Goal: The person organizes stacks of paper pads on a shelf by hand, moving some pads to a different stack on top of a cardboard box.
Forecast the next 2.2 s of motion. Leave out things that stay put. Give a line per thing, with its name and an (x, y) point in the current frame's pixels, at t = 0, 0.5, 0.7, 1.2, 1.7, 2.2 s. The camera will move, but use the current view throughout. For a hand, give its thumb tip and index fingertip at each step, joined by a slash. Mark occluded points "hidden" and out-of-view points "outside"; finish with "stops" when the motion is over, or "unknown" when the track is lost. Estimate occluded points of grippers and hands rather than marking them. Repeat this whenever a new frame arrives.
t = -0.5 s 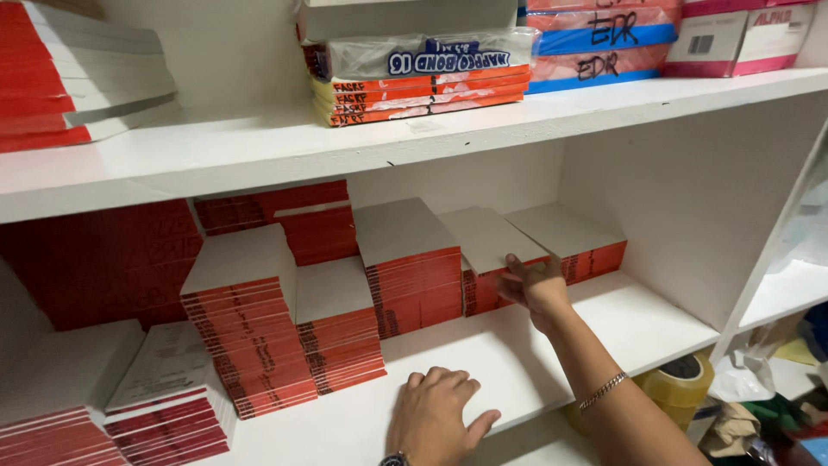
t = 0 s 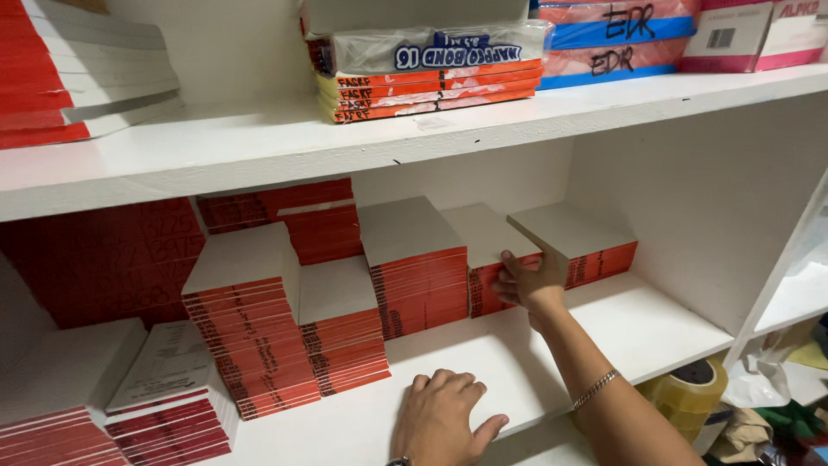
left hand: (505, 418)/(482, 390) (505, 420)/(482, 393) (505, 417)/(483, 393) (474, 452)/(465, 447) outside outside
right hand: (505, 250)/(514, 255) (503, 249)/(526, 239) (502, 253)/(529, 250) (496, 380)/(494, 361) outside outside

